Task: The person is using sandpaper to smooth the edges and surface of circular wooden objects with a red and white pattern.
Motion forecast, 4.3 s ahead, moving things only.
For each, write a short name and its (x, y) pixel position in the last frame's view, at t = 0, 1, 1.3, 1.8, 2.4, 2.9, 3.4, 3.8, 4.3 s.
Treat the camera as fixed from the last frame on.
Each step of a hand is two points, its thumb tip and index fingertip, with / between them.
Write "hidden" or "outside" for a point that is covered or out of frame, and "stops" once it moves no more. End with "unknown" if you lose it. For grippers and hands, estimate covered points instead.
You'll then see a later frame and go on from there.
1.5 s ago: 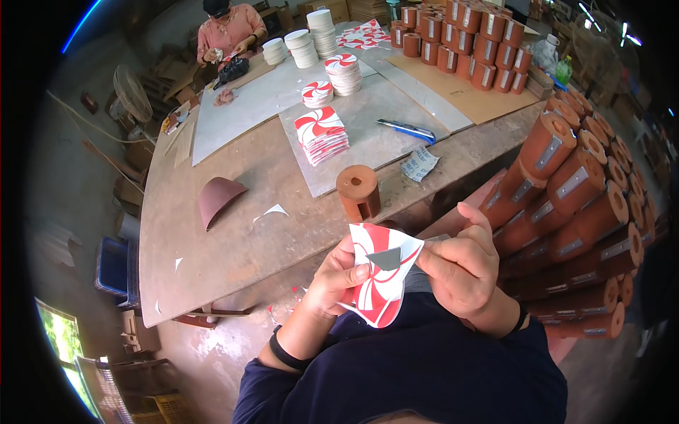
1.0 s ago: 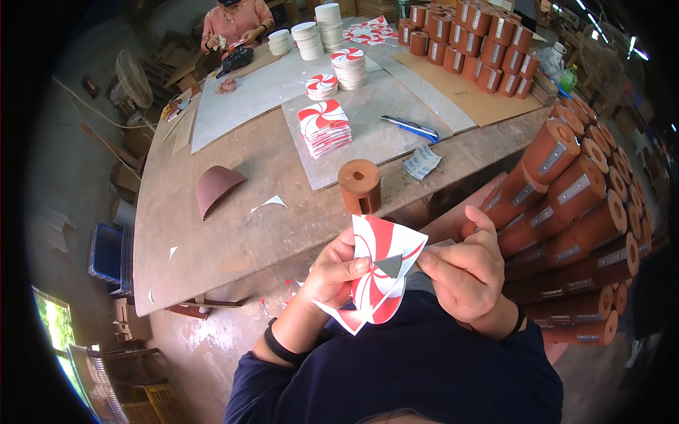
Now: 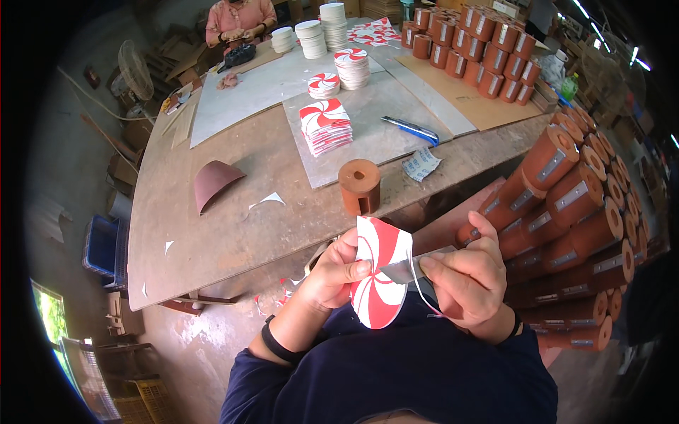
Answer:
red and white swirl disc: (378, 276) (370, 274) (372, 274) (371, 279) (373, 287) (372, 291) (367, 250) (337, 190) (370, 232)
flat metal blade: (416, 267) (410, 268) (413, 263) (411, 258) (416, 264) (414, 269) (499, 222) (449, 214) (373, 255)
left hand: (366, 269)/(387, 232) (367, 255)/(380, 226) (365, 262)/(377, 225) (364, 271)/(375, 229) (365, 282)/(381, 238) (365, 289)/(388, 246) (356, 262)/(350, 236) (315, 199)/(326, 184) (355, 227)/(377, 183)
right hand: (432, 272)/(424, 261) (425, 270)/(424, 264) (422, 269)/(426, 255) (420, 269)/(423, 255) (434, 267)/(425, 260) (433, 270)/(425, 264) (483, 230)/(495, 227) (440, 236)/(446, 228) (385, 266)/(386, 256)

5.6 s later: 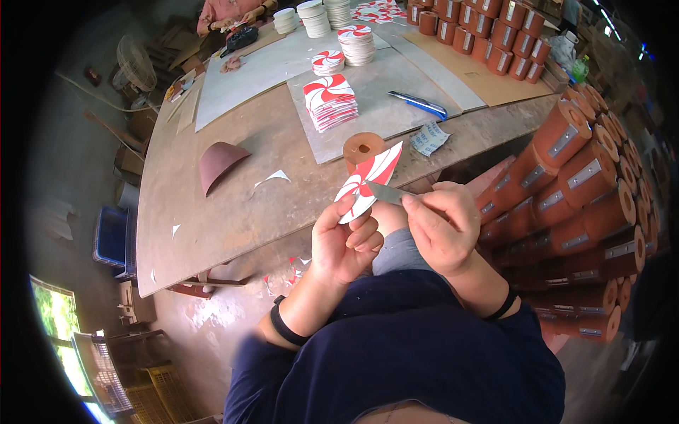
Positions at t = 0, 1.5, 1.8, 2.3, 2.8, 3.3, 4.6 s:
red and white swirl disc: (363, 188) (364, 189) (366, 191) (366, 193) (368, 199) (374, 206) (365, 200)
flat metal blade: (393, 195) (396, 191) (399, 185) (401, 180) (406, 179) (413, 183) (431, 212)
left hand: (346, 197)/(356, 204) (346, 202)/(358, 207) (347, 204)/(359, 208) (347, 206)/(360, 214) (349, 211)/(363, 230) (352, 224)/(380, 215) (358, 212)/(354, 173)
right hand: (413, 207)/(409, 196) (418, 204)/(409, 195) (417, 202)/(411, 189) (422, 197)/(415, 186) (428, 197)/(420, 185) (430, 196)/(428, 190) (430, 231)/(434, 218)

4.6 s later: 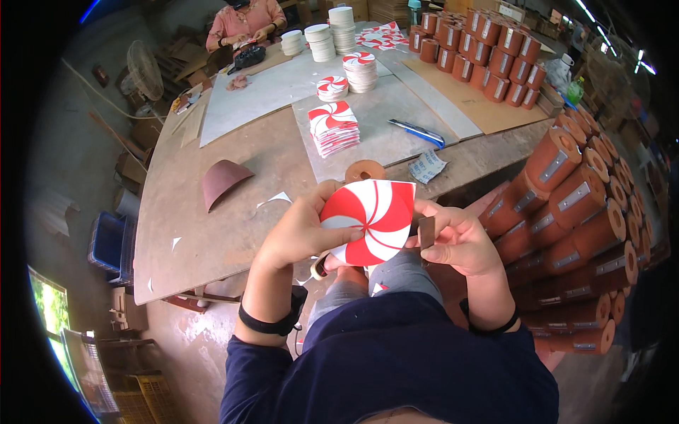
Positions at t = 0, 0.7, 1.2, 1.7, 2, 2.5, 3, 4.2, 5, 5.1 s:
red and white swirl disc: (366, 224) (374, 211) (363, 213) (360, 215) (360, 216) (362, 217) (365, 220) (368, 226) (372, 234) (372, 234)
flat metal blade: (426, 235) (405, 214) (422, 219) (391, 233) (389, 232) (390, 224) (391, 214) (395, 216) (401, 215) (401, 215)
left hand: (359, 235)/(356, 198) (370, 215)/(379, 201) (351, 211)/(367, 209) (343, 223)/(360, 213) (343, 225)/(358, 218) (347, 225)/(359, 222) (349, 226)/(359, 222) (355, 226)/(369, 219) (364, 238)/(382, 214) (364, 239)/(382, 214)
right hand: (426, 253)/(429, 241) (408, 226)/(409, 217) (423, 222)/(431, 218) (409, 238)/(405, 236) (408, 239)/(403, 237) (404, 238)/(402, 230) (407, 228)/(404, 221) (415, 225)/(413, 219) (424, 222)/(421, 222) (425, 222)/(421, 221)

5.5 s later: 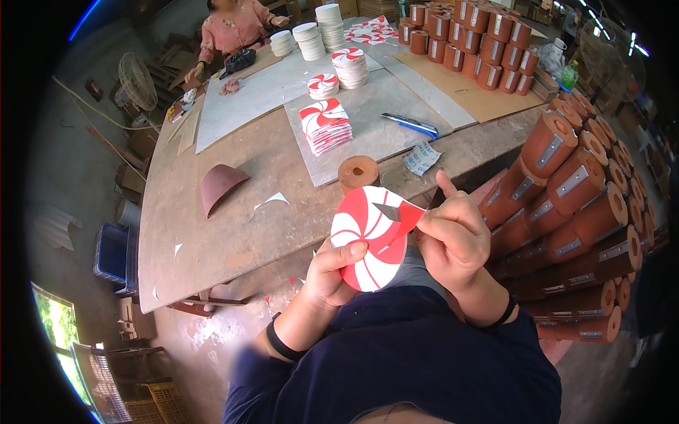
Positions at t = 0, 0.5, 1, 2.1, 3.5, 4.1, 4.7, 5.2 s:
red and white swirl disc: (368, 238) (371, 244) (379, 260) (348, 218) (363, 226) (364, 226) (365, 229) (370, 245)
flat metal blade: (396, 215) (395, 218) (399, 217) (442, 194) (398, 218) (395, 219) (398, 222) (411, 209)
left hand: (360, 246)/(376, 211) (363, 252)/(379, 215) (370, 271)/(386, 224) (339, 218)/(333, 211) (349, 231)/(368, 221) (348, 231)/(371, 220) (346, 240)/(374, 214) (363, 250)/(369, 209)
right hand: (422, 219)/(419, 220) (422, 223)/(415, 221) (417, 224)/(417, 221) (438, 206)/(444, 193) (394, 242)/(405, 220) (392, 243)/(405, 220) (394, 246)/(406, 223) (420, 225)/(424, 209)

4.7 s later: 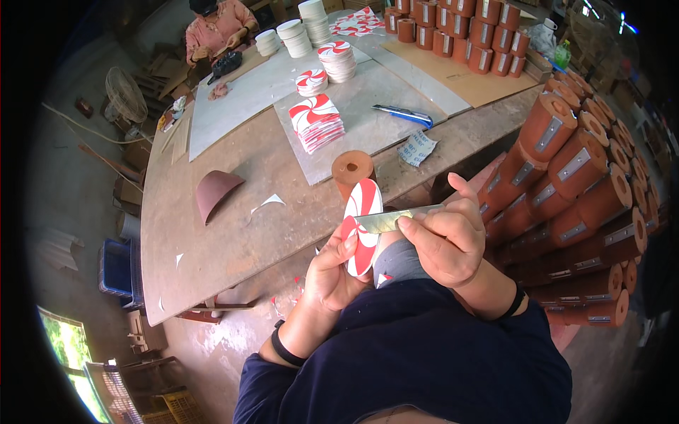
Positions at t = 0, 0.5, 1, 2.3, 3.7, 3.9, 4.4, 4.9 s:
red and white swirl disc: (362, 228) (369, 243) (345, 224) (329, 224) (308, 206) stops
flat metal blade: (395, 219) (408, 205) (447, 182) (436, 184) (443, 187) stops
left hand: (342, 241)/(371, 212) (361, 250)/(365, 206) (339, 237)/(329, 220) (326, 229)/(309, 226) (308, 216)/(293, 212) (304, 219)/(293, 211) (304, 214)/(282, 204) (304, 216)/(287, 208)
right hand: (392, 244)/(403, 221) (418, 221)/(421, 204) (442, 196)/(449, 181) (434, 195)/(440, 181) (441, 196)/(444, 184) stops

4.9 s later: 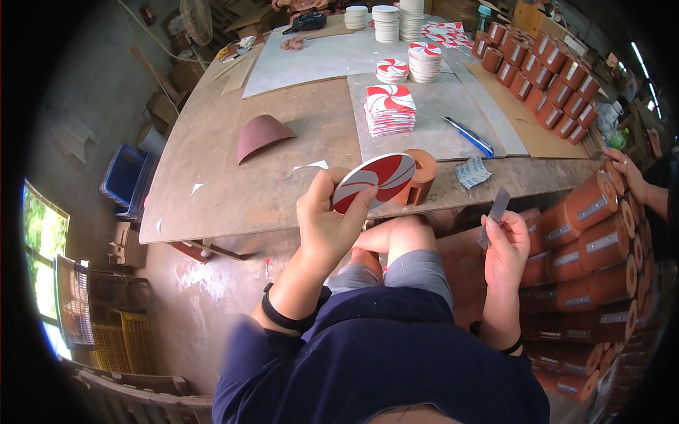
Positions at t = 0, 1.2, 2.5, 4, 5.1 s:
red and white swirl disc: (373, 183) (375, 214) (387, 260) (369, 253) (365, 248)
flat metal blade: (494, 216) (478, 213) (426, 246) (413, 245) (415, 247)
left hand: (367, 192)/(354, 177) (363, 192)/(367, 170) (388, 212)/(402, 213) (375, 211)/(386, 212) (372, 214)/(379, 211)
right hand: (490, 223)/(496, 214) (471, 228)/(481, 220) (438, 256)/(433, 249) (422, 265)/(429, 250) (430, 277)/(433, 250)

